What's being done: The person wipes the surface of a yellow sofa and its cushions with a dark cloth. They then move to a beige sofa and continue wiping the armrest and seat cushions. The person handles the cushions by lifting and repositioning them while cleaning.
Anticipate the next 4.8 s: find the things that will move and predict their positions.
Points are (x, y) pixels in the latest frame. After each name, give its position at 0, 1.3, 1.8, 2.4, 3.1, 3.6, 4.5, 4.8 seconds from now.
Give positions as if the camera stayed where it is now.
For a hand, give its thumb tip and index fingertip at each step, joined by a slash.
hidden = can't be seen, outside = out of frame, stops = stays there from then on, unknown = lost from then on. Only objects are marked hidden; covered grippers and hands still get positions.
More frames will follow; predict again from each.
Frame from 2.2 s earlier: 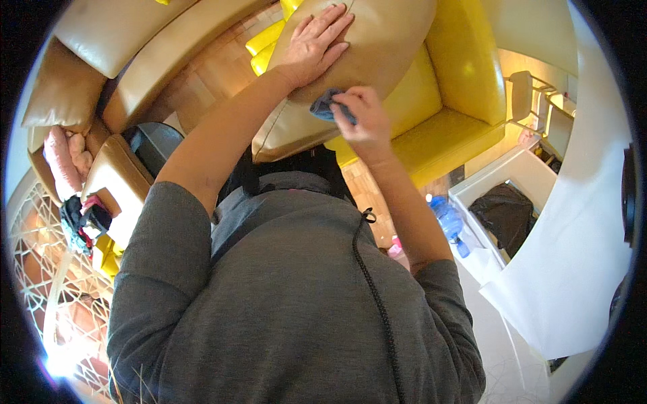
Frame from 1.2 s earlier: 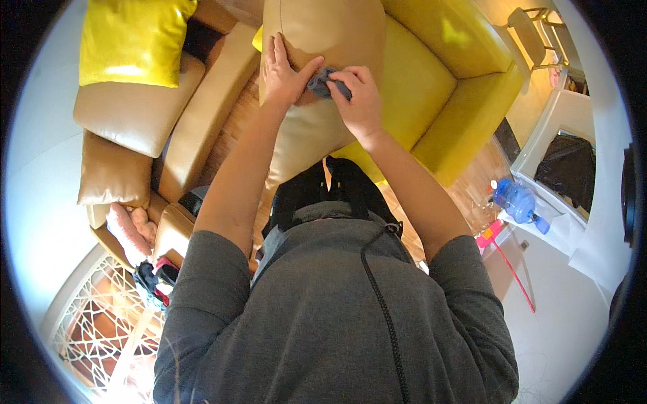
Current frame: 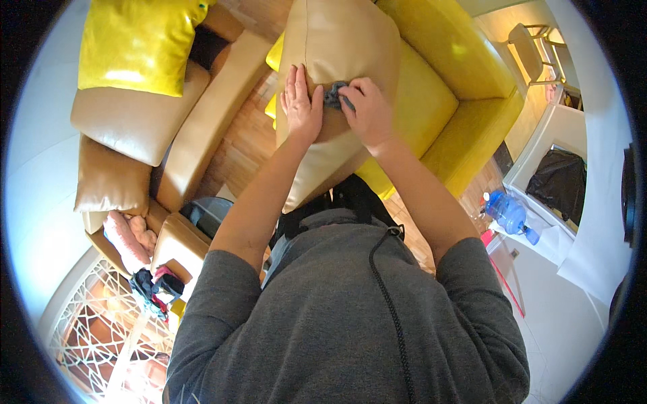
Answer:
dark blue-grey cloth: (337, 96) (340, 15) (341, 66) (441, 103) (380, 97) (402, 105) (412, 141) (410, 127)
tan leather cushion: (334, 91) (333, 91) (335, 92) (426, 39) (384, 45) (388, 55) (421, 80) (419, 85)
left hand: (321, 87)/(300, 64) (320, 32)/(289, 17) outside outside (359, 107)/(345, 85) (383, 128)/(363, 95) (402, 100)/(389, 64) (391, 107)/(383, 72)
right hand: (343, 96)/(343, 89) (344, 16)/(349, 9) (348, 72)/(349, 63) (444, 96)/(453, 90) (380, 99)/(386, 92) (399, 98)/(405, 89) (412, 138)/(418, 128) (411, 130)/(415, 122)

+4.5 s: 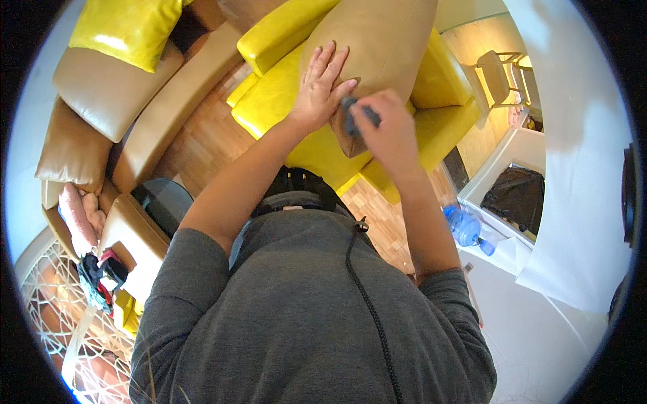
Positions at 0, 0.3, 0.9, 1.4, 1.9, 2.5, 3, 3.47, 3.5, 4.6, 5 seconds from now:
dark blue-grey cloth: (356, 115) (357, 105) (339, 120) (333, 115) (347, 87) (333, 89) (333, 85) (336, 73) (334, 75) (336, 97) (309, 96)
tan leather cushion: (372, 66) (370, 70) (357, 76) (355, 86) (351, 92) (344, 89) (341, 93) (340, 99) (340, 98) (312, 70) (321, 66)
left hand: (352, 83)/(343, 50) (341, 89)/(337, 56) (320, 117)/(317, 82) (316, 106)/(298, 69) (337, 76)/(324, 39) (322, 82)/(317, 49) (318, 92)/(313, 57) (314, 100)/(308, 65) (312, 101)/(307, 65) (303, 46)/(272, 16) (306, 58)/(299, 28)
right hand: (356, 111)/(363, 104) (357, 108)/(362, 102) (340, 120)/(345, 112) (338, 118)/(342, 110) (352, 90)/(358, 80) (339, 93)/(344, 84) (340, 88)/(346, 81) (345, 73)/(349, 66) (343, 76)/(347, 69) (341, 93)/(347, 88) (313, 99)/(317, 92)

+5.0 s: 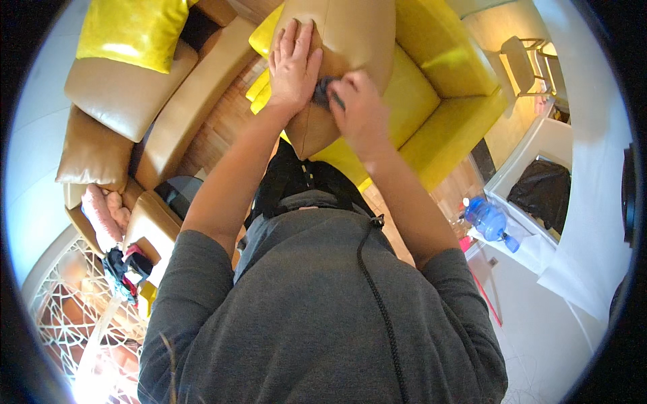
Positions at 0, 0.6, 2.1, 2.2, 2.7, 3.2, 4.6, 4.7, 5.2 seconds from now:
dark blue-grey cloth: (326, 93) (335, 100) (301, 48) (314, 30) (332, 28) (295, 8) (290, 1) outside outside
tan leather cushion: (336, 61) (332, 57) (316, 48) (312, 50) (309, 46) (303, 45) (296, 43) (298, 40) (295, 37)
left hand: (320, 53)/(309, 22) (318, 59)/(299, 28) (298, 61)/(279, 29) (293, 58)/(276, 27) (307, 52)/(262, 25) (306, 52)/(261, 26) (301, 56)/(257, 31) (301, 55)/(257, 32) (297, 59)/(256, 36)
right hand: (329, 95)/(333, 88) (333, 99)/(344, 94) (304, 50)/(306, 41) (318, 29)/(322, 20) (334, 23)/(340, 18) (298, 7)/outside outside outside outside

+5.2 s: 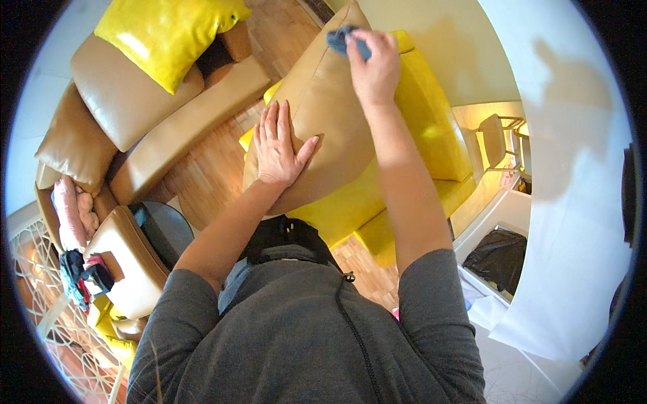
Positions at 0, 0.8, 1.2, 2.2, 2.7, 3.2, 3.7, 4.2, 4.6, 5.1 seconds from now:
dark blue-grey cloth: (346, 41) (350, 82) (333, 140) (330, 134) (322, 148) (277, 115) (301, 107) (354, 225) (366, 221) (381, 179)
tan leather cushion: (318, 116) (317, 114) (315, 107) (335, 123) (343, 140) (313, 111) (317, 113) (290, 139) stops
yellow leather cushion: (167, 35) (167, 35) (167, 35) (160, 25) (172, 25) (161, 13) outside (394, 161) (381, 194) (374, 193)
right hand: (346, 41)/(355, 36) (351, 79)/(357, 75) (332, 140)/(337, 135) (333, 130)/(337, 125) (326, 146)/(330, 139) (282, 116)/(288, 110) (310, 95)/(310, 96) (370, 206)/(365, 205) (376, 215)/(375, 214) (383, 177)/(389, 173)

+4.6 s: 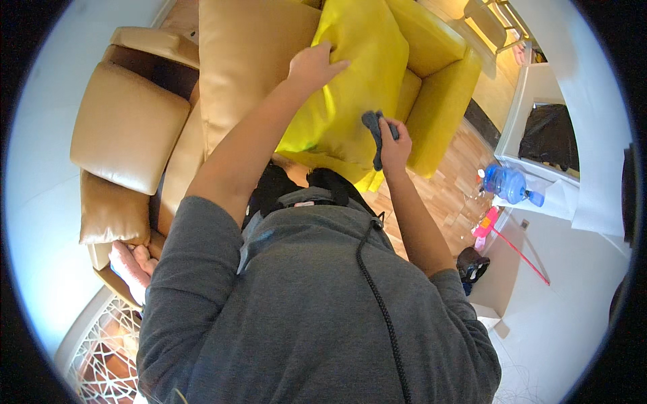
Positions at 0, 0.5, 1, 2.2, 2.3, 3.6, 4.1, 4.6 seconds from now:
dark blue-grey cloth: (376, 132) (358, 81) (368, 121) (349, 104) (348, 121) (353, 57) (353, 51) (343, 49)
yellow leather cushion: (349, 86) (345, 91) (340, 107) (337, 105) (337, 102) (342, 88) (355, 87) (354, 76)
left hand: (345, 65)/(326, 53) (326, 134)/(324, 136) (339, 125)/(337, 136) (337, 132)/(337, 147) (337, 134)/(336, 148) (342, 105)/(325, 97) (333, 124)/(327, 116) (337, 118)/(324, 99)
right hand: (381, 121)/(383, 123) (357, 77)/(362, 72) (368, 119)/(373, 113) (352, 102)/(356, 95) (350, 121)/(352, 114) (355, 60)/(359, 54) (355, 56)/(356, 51) (346, 55)/(347, 48)

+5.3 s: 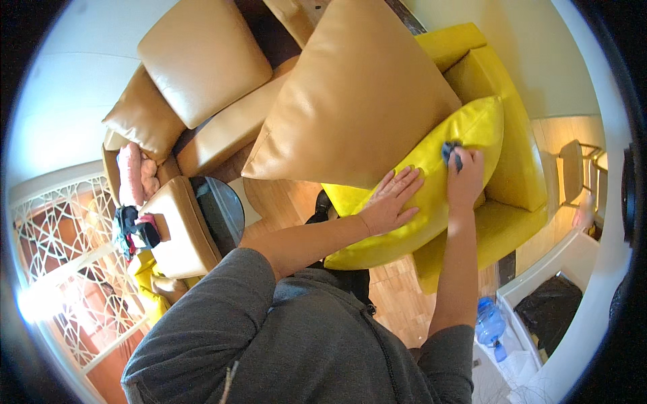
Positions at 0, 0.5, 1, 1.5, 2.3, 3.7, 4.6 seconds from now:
dark blue-grey cloth: (451, 154) (444, 143) (458, 123) (428, 203) (365, 231) (447, 198) (451, 186)
yellow leather cushion: (425, 187) (425, 186) (429, 189) (416, 204) (415, 208) (418, 199) (419, 193)
left hand: (414, 211)/(420, 178) (437, 189)/(442, 156) (430, 189)/(440, 158) (425, 175)/(438, 154) (390, 209)/(405, 183) (410, 206)/(417, 163) (399, 198)/(410, 165)
right hand: (455, 154)/(459, 149) (449, 146)/(453, 142) (462, 125)/(466, 122) (429, 204)/(435, 200) (364, 237)/(377, 230) (439, 205)/(451, 199) (439, 195)/(449, 187)

